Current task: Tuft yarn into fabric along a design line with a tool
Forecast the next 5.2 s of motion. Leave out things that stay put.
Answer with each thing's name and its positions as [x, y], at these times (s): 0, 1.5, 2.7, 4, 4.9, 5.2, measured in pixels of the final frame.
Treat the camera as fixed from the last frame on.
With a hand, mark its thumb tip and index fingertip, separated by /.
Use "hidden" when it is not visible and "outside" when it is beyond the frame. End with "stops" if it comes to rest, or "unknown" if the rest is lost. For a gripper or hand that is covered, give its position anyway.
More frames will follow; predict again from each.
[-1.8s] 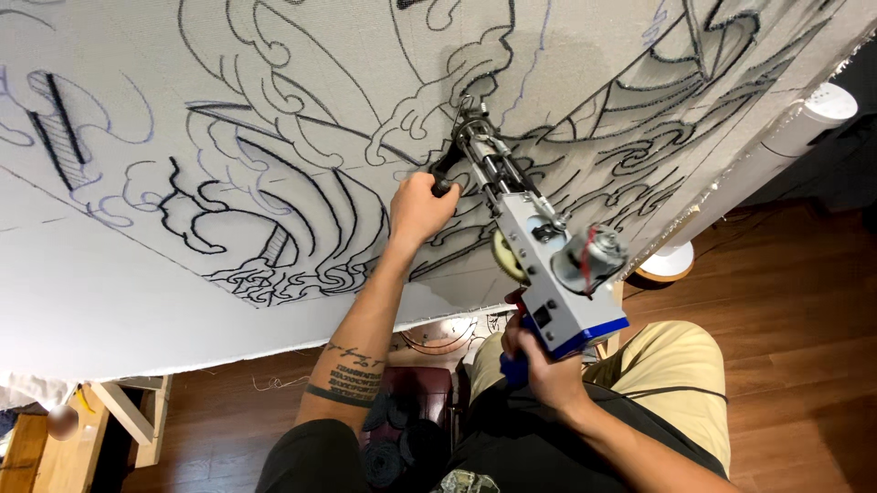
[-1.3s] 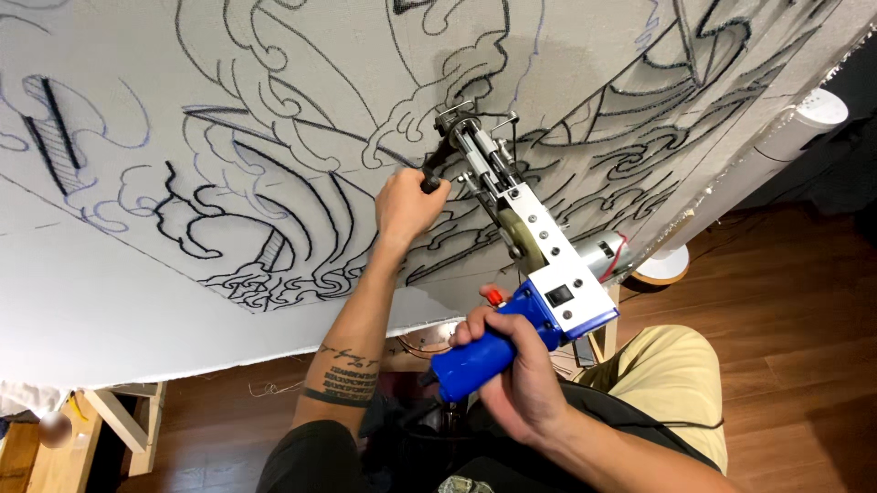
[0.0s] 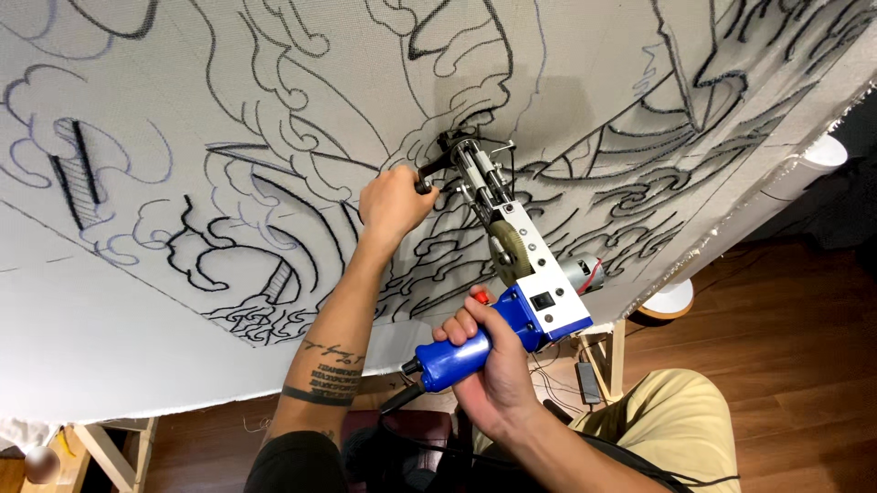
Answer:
blue and white tufting gun: [521, 255] [535, 242] [524, 222] [524, 221] [620, 276] [654, 273]
left hand: [435, 187]/[416, 192] [446, 183]/[430, 201] [451, 180]/[440, 204] [448, 186]/[442, 178] [530, 249]/[523, 247] [544, 243]/[553, 239]
right hand: [467, 299]/[477, 308] [499, 299]/[498, 286] [561, 300]/[570, 284] [583, 304]/[574, 248] [639, 351]/[653, 344] [657, 352]/[671, 348]

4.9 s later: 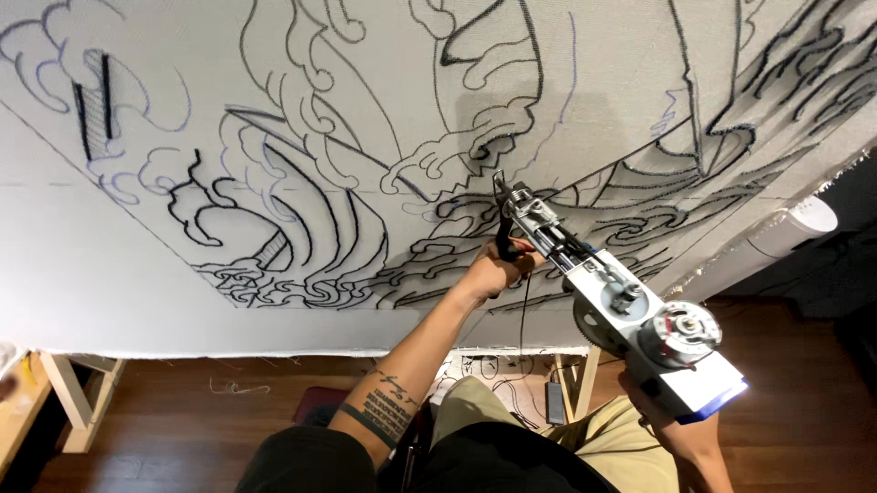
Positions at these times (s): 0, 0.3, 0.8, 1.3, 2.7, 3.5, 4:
blue and white tufting gun: [619, 301] [654, 303] [668, 303] [662, 299] [557, 298] stops
left hand: [536, 260]/[530, 256] [552, 256]/[561, 254] [550, 257]/[558, 257] [537, 267]/[544, 267] [482, 219]/[496, 225] [477, 224]/[504, 229] [482, 225]/[509, 234]
right hand: [625, 377]/[639, 372] [644, 380]/[657, 379] [661, 380]/[664, 361] [651, 382]/[661, 385] [641, 397]/[620, 325] [624, 380]/[614, 324] [622, 393]/[617, 328]

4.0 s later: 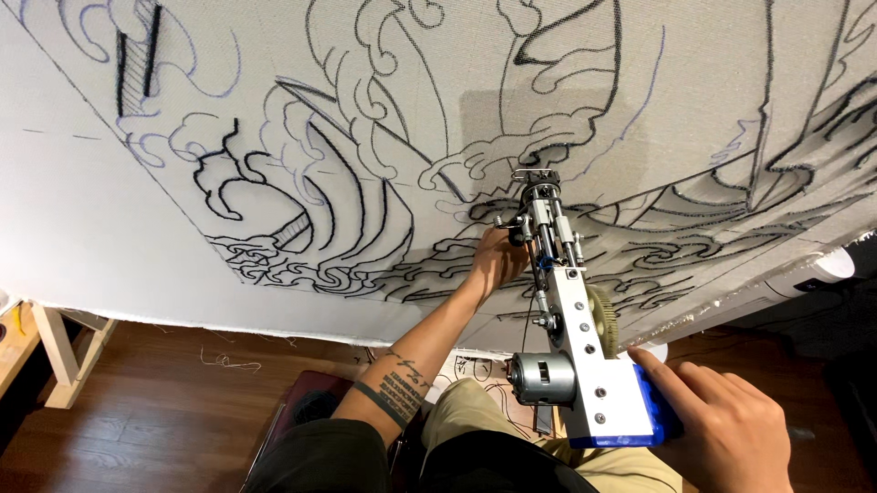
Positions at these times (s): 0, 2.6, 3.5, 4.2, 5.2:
blue and white tufting gun: [573, 315] [608, 257] [628, 277] [628, 267] [636, 264]
left hand: [499, 226]/[526, 239] [515, 205]/[543, 208] [527, 220]/[519, 232] [528, 214]/[517, 229] [530, 209]/[521, 218]
right hand: [634, 415]/[639, 349] [671, 366]/[676, 297] [589, 351]/[594, 334] [592, 350]/[595, 321] [595, 343]/[586, 316]

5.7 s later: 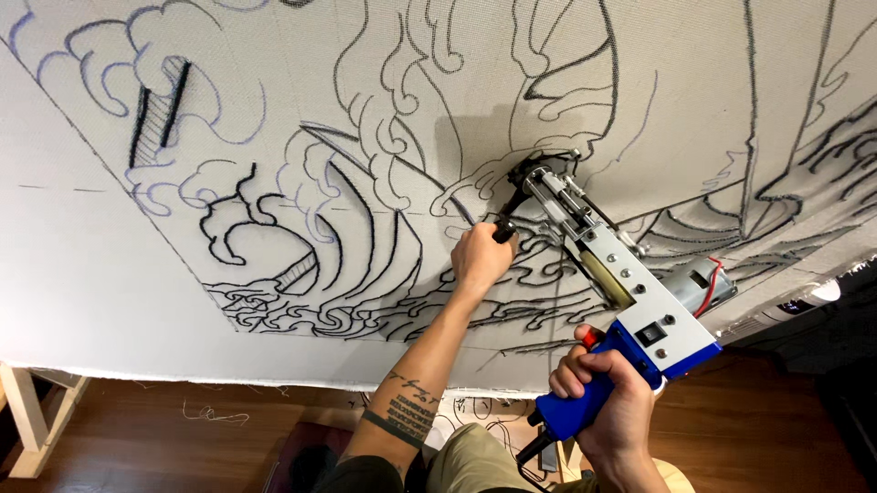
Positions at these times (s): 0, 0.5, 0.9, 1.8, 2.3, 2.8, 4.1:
blue and white tufting gun: [622, 279] [627, 274] [622, 273] [635, 274] [638, 273] [641, 272] [652, 268]
left hand: [513, 237]/[505, 249] [517, 233]/[507, 244] [514, 235]/[511, 249] [522, 227]/[512, 243] [523, 225]/[509, 244] [523, 224]/[515, 241] [530, 218]/[520, 232]
right hand: [585, 360]/[579, 337] [588, 359]/[583, 334] [586, 359]/[580, 333] [595, 357]/[579, 323] [599, 357]/[585, 322] [603, 356]/[589, 324] [619, 348]/[606, 324]

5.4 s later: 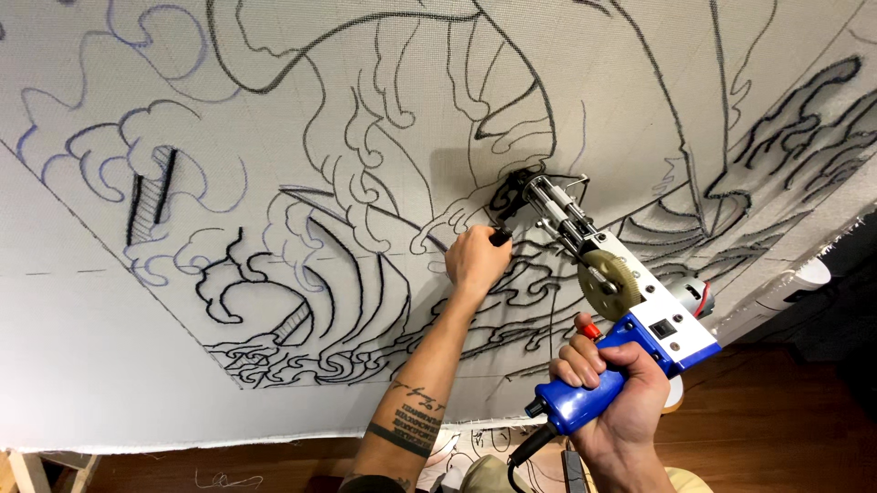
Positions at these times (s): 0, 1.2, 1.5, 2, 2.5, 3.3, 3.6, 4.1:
blue and white tufting gun: [625, 282] [634, 310] [669, 356] [704, 383] [719, 383] [721, 393] [715, 394] [734, 405]
left hand: [508, 241]/[502, 251] [522, 263]/[508, 279] [562, 282]/[548, 298] [555, 280]/[502, 221] [543, 281]/[525, 230] [545, 246]/[561, 219] [588, 245]/[601, 246] [593, 238]/[594, 245]
right hand: [603, 354]/[587, 325] [617, 396]/[594, 352] [661, 460]/[626, 395] outside/[664, 424] [710, 491]/[700, 455] outside/[688, 438] outside/[685, 448] outside/[707, 467]

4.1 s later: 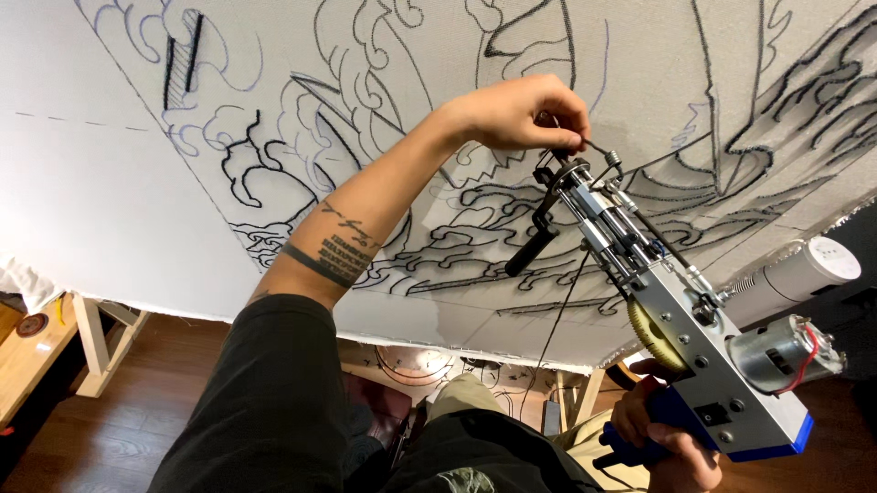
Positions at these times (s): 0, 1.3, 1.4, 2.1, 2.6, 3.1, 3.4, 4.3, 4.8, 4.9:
blue and white tufting gun: [674, 323] [621, 299] [607, 290] [583, 282] [586, 277] [580, 260] [576, 235] [584, 221] [599, 237] [602, 269]
left hand: [580, 146]/[581, 155] [542, 228]/[513, 241] [541, 224]/[511, 236] [527, 208]/[501, 221] [528, 204]/[497, 220] [527, 191]/[498, 213] [522, 172]/[506, 191] [531, 164]/[494, 185] [524, 170]/[505, 199] [522, 199]/[512, 220]
right hand: [657, 430]/[634, 373] [599, 394]/[585, 345] [572, 371]/[563, 332] [536, 354]/[531, 325] [536, 350]/[531, 322] [529, 328]/[528, 303] [525, 290]/[523, 275] [532, 279]/[536, 269] [550, 298]/[548, 275] [561, 336]/[557, 313]

